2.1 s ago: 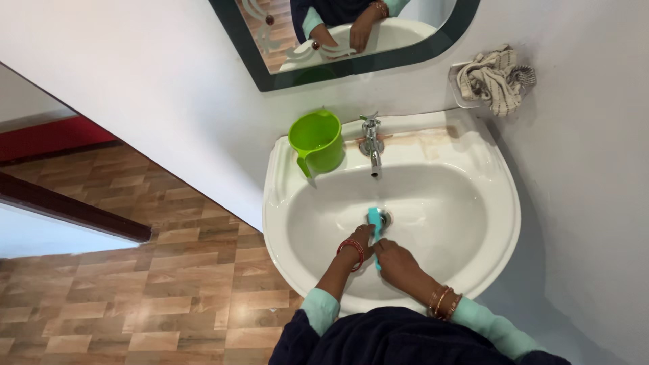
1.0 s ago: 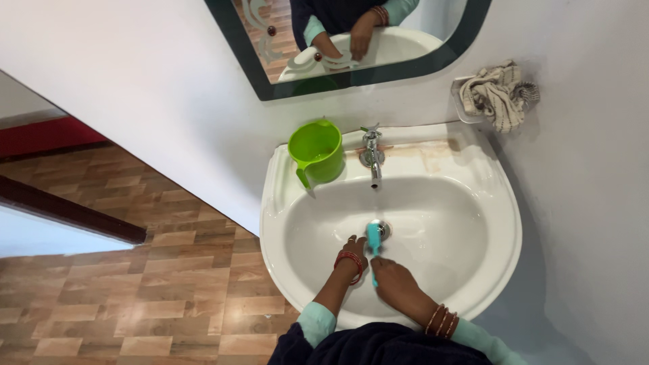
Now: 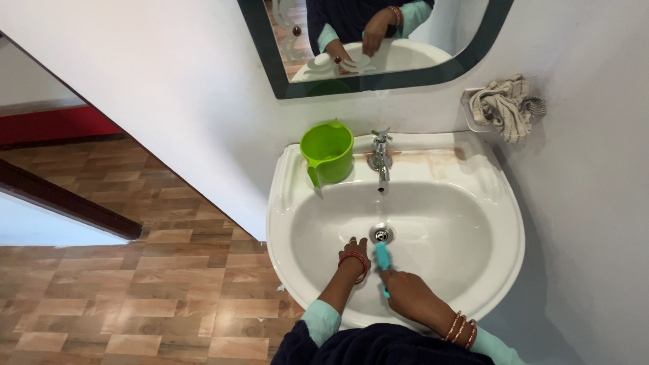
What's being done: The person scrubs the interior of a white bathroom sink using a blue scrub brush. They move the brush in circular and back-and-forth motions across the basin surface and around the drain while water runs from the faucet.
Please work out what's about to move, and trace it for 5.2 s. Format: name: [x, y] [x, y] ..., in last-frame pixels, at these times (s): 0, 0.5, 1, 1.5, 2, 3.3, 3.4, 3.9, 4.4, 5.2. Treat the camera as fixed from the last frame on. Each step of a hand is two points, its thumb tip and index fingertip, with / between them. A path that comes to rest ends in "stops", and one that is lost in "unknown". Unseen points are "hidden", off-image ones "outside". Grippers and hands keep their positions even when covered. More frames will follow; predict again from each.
turquoise scrub brush: [384, 268] [376, 268] [390, 252] [394, 261] [385, 270] [383, 274] [381, 261] [398, 252] [400, 266] [387, 272]
left hand: [366, 264]/[363, 242] [368, 264]/[363, 246] [367, 266]/[363, 247] [366, 267]/[364, 248] [367, 265]/[364, 247] [368, 263]/[365, 247] [368, 262]/[366, 247] [370, 262]/[366, 247] [373, 264]/[367, 251] [347, 254]/[350, 239]
right hand: [390, 291]/[389, 284] [388, 294]/[381, 281] [392, 277]/[387, 269] [396, 287]/[392, 278] [397, 296]/[390, 285] [394, 300]/[385, 289] [390, 287]/[382, 276] [396, 281]/[391, 270] [406, 293]/[400, 282] [385, 294]/[382, 281]

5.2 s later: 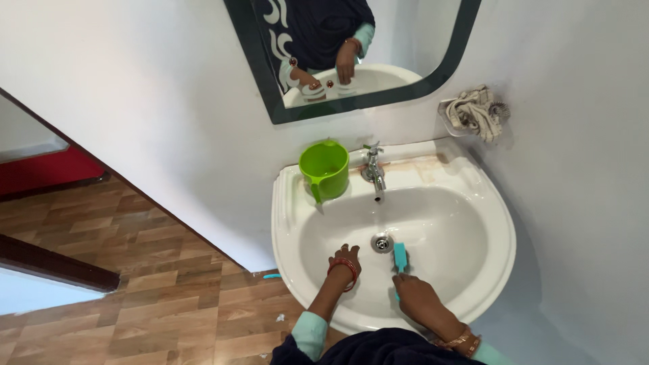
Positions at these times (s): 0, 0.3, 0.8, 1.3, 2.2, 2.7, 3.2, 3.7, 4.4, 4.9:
turquoise scrub brush: [401, 271] [383, 263] [376, 274] [354, 283] [388, 271] [364, 257] [371, 250] [386, 262] [360, 252] [376, 265]
left hand: [355, 262]/[355, 248] [352, 268]/[354, 256] [354, 275]/[359, 258] [351, 280]/[355, 260] [397, 294]/[389, 276] [379, 270]/[375, 261] [378, 265]/[376, 256] [385, 275]/[387, 267] [368, 263]/[364, 256] [376, 275]/[375, 267]
right hand: [402, 291]/[396, 280] [389, 287]/[380, 272] [371, 300]/[370, 290] [365, 311]/[354, 289] [397, 299]/[395, 263] [411, 284]/[409, 266] [412, 279]/[411, 263] [411, 283]/[409, 266] [407, 275]/[407, 261] [406, 275]/[406, 262]

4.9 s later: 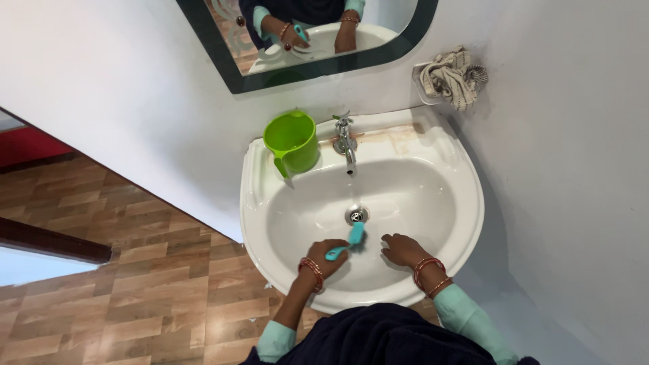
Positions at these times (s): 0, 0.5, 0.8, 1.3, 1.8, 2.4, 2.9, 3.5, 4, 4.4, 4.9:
turquoise scrub brush: [348, 243] [369, 245] [357, 249] [360, 240] [342, 239] [349, 235] [353, 242] [360, 230] [356, 229] [359, 229] [367, 221]
left hand: [347, 253]/[347, 245] [370, 260]/[371, 248] [361, 263]/[358, 250] [368, 258]/[364, 246] [346, 255]/[346, 244] [357, 251]/[355, 241] [359, 255]/[356, 247] [371, 243]/[364, 234] [369, 242]/[363, 233] [369, 242]/[363, 233] [379, 243]/[375, 224]
right hand: [383, 251]/[384, 238] [383, 251]/[383, 240] [384, 245]/[384, 237] [389, 237]/[392, 232] [392, 235]/[396, 231] [391, 240]/[394, 233] [399, 241]/[398, 229] [401, 244]/[396, 234] [399, 237]/[396, 233] [400, 240]/[395, 233] [390, 232]/[385, 229]

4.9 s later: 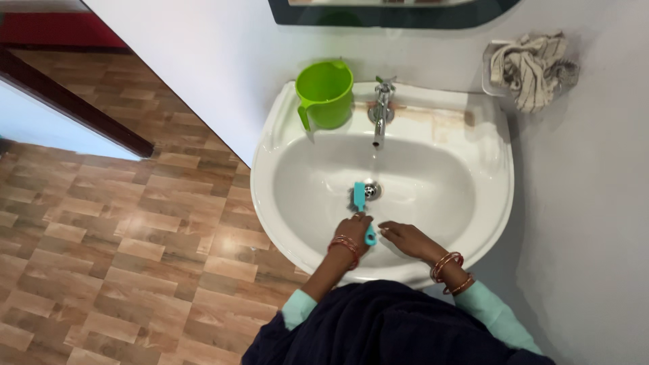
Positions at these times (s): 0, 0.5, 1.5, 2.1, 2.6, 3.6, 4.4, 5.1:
turquoise scrub brush: [363, 213] [381, 202] [397, 207] [381, 236] [381, 231] [371, 205] [340, 222] [342, 223]
left hand: [368, 239]/[371, 218] [355, 225]/[358, 204] [334, 224]/[339, 214] [334, 225]/[339, 215] [335, 225]/[341, 216] [337, 231]/[348, 212] [347, 234]/[356, 215] [340, 233]/[347, 209]
right hand: [382, 231]/[380, 226] [398, 229]/[393, 213] [409, 227]/[409, 221] [401, 245]/[399, 240] [401, 242]/[401, 238] [382, 230]/[383, 217] [352, 251]/[342, 232] [351, 252]/[346, 233]

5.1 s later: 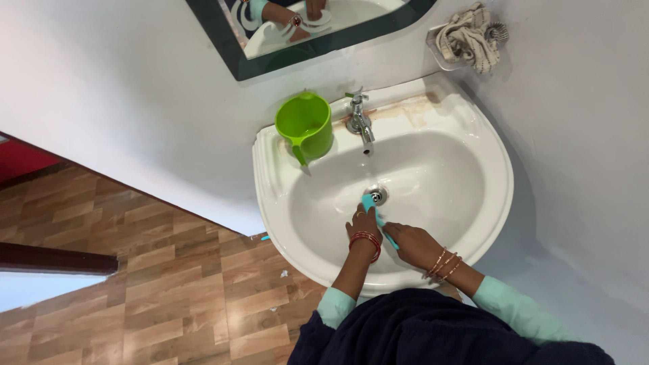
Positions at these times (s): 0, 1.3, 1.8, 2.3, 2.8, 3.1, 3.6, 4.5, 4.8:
turquoise scrub brush: [378, 220] [411, 213] [395, 223] [385, 226] [398, 219] [409, 238] [392, 229] [399, 206] [387, 220]
right hand: [400, 242]/[386, 227] [420, 238]/[412, 227] [409, 242]/[402, 233] [410, 247]/[392, 232] [416, 240]/[405, 231] [432, 257]/[417, 248] [416, 248]/[399, 236] [410, 231]/[399, 218] [404, 239]/[394, 230]

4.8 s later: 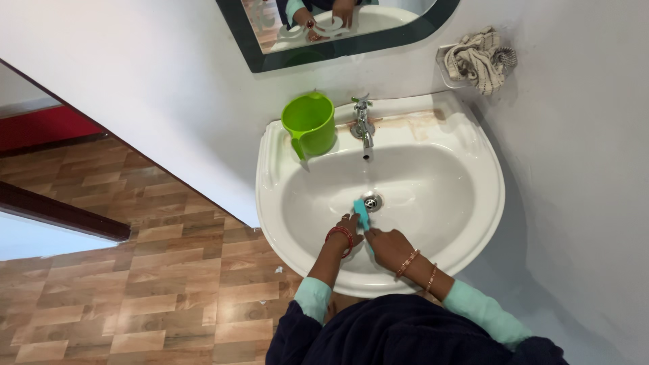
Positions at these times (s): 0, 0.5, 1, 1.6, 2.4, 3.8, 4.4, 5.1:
turquoise scrub brush: [365, 225] [385, 222] [392, 225] [360, 230] [368, 238] [349, 241] [331, 221] [353, 247]
left hand: [363, 238]/[357, 215] [362, 239]/[358, 214] [363, 239]/[359, 214] [364, 238]/[361, 217] [354, 238]/[361, 221] [330, 239]/[339, 219] [330, 244]/[339, 220] [329, 245]/[340, 223]
right hand: [378, 246]/[370, 236] [385, 245]/[382, 236] [390, 249]/[387, 241] [378, 252]/[367, 241] [384, 261]/[375, 250] [361, 264]/[350, 248] [340, 249]/[333, 229] [357, 275]/[353, 260]

